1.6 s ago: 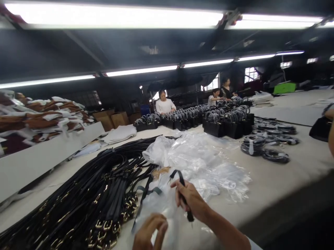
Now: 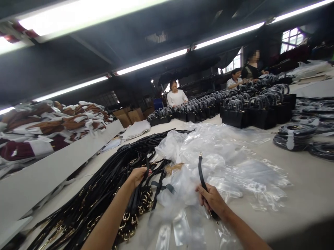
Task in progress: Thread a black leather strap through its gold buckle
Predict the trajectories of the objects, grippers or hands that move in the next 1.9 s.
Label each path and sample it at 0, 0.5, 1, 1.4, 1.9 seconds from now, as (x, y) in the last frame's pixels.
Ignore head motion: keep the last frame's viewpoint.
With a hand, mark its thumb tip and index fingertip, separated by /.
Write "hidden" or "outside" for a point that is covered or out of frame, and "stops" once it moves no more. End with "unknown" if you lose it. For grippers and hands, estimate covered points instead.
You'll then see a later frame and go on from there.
short black strap with gold buckle: (204, 185) (206, 185) (206, 186) (210, 188) (218, 214)
long black leather strap: (146, 169) (149, 162) (153, 152) (196, 209) outside
right hand: (197, 184)/(197, 190) (199, 184)/(197, 189) (200, 184)/(197, 190) (200, 188)/(196, 197) (201, 217)/(190, 213)

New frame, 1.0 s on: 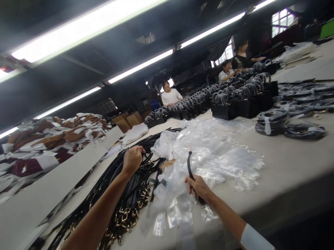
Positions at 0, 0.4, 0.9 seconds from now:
short black strap with gold buckle: (192, 176) (194, 177) (189, 195)
long black leather strap: (142, 153) (168, 192) (215, 221)
left hand: (143, 148)/(146, 155) (195, 247)/outside unknown
right hand: (186, 175)/(186, 181) (185, 178)/(184, 187) (175, 199)/(170, 198)

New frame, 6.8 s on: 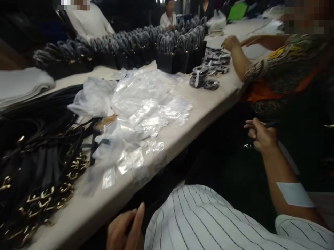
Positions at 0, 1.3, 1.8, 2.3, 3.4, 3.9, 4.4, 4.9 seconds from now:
short black strap with gold buckle: hidden hidden hidden (127, 156) (131, 166) (134, 170) (118, 177) (123, 175)
long black leather strap: hidden hidden hidden (183, 141) (171, 152) (174, 160) (171, 153) (171, 156)
right hand: (253, 120)/(245, 124) (193, 163)/(186, 161) unknown

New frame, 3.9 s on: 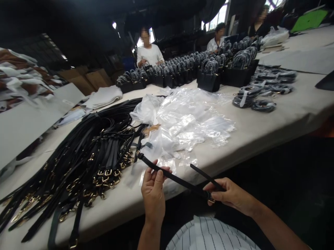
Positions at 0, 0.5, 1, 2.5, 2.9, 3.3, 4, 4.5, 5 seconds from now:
short black strap with gold buckle: (173, 178) (162, 180) (166, 179) (164, 188) (163, 189) (150, 210) (155, 205) (171, 204) (177, 197)
long black leather strap: (214, 183) (214, 175) (215, 178) (209, 198) (207, 194) (205, 196) (202, 207) (197, 208) (205, 202)
left hand: (162, 170)/(156, 162) (142, 177)/(139, 172) (147, 183)/(142, 174) (186, 198)/(179, 182) (176, 199)/(176, 202) (187, 213)/(188, 196) (167, 206)/(174, 197) (180, 201)/(185, 184) (158, 188)/(163, 184)
right hand: (211, 195)/(205, 192) (200, 176)/(195, 168) (198, 177)/(192, 170) (190, 190)/(183, 169) (192, 192)/(185, 172) (191, 195)/(182, 178) (193, 200)/(192, 213) (187, 194)/(190, 208) (194, 187)/(184, 183)

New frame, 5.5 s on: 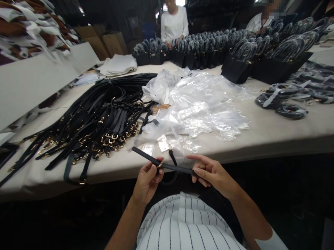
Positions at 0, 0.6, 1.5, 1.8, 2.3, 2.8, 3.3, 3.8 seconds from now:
short black strap with gold buckle: (174, 170) (179, 169) (181, 163) (182, 164) (191, 181) (193, 180) (192, 181) (186, 184)
long black leather strap: (193, 173) (192, 173) (185, 168) (205, 162) (211, 177) (214, 176) (214, 176) (206, 199)
left hand: (157, 165)/(162, 159) (161, 167)/(166, 163) (185, 172)/(189, 170) (190, 173)/(192, 163) (193, 177)/(191, 179) (196, 178)/(192, 178) (194, 179)/(193, 177) (190, 181)/(192, 180)
right hand: (193, 168)/(186, 157) (196, 159)/(186, 153) (182, 174)/(182, 164) (197, 162)/(193, 164) (205, 174)/(200, 178) (207, 176)/(203, 175) (205, 176)/(200, 177) (197, 187)/(193, 182)

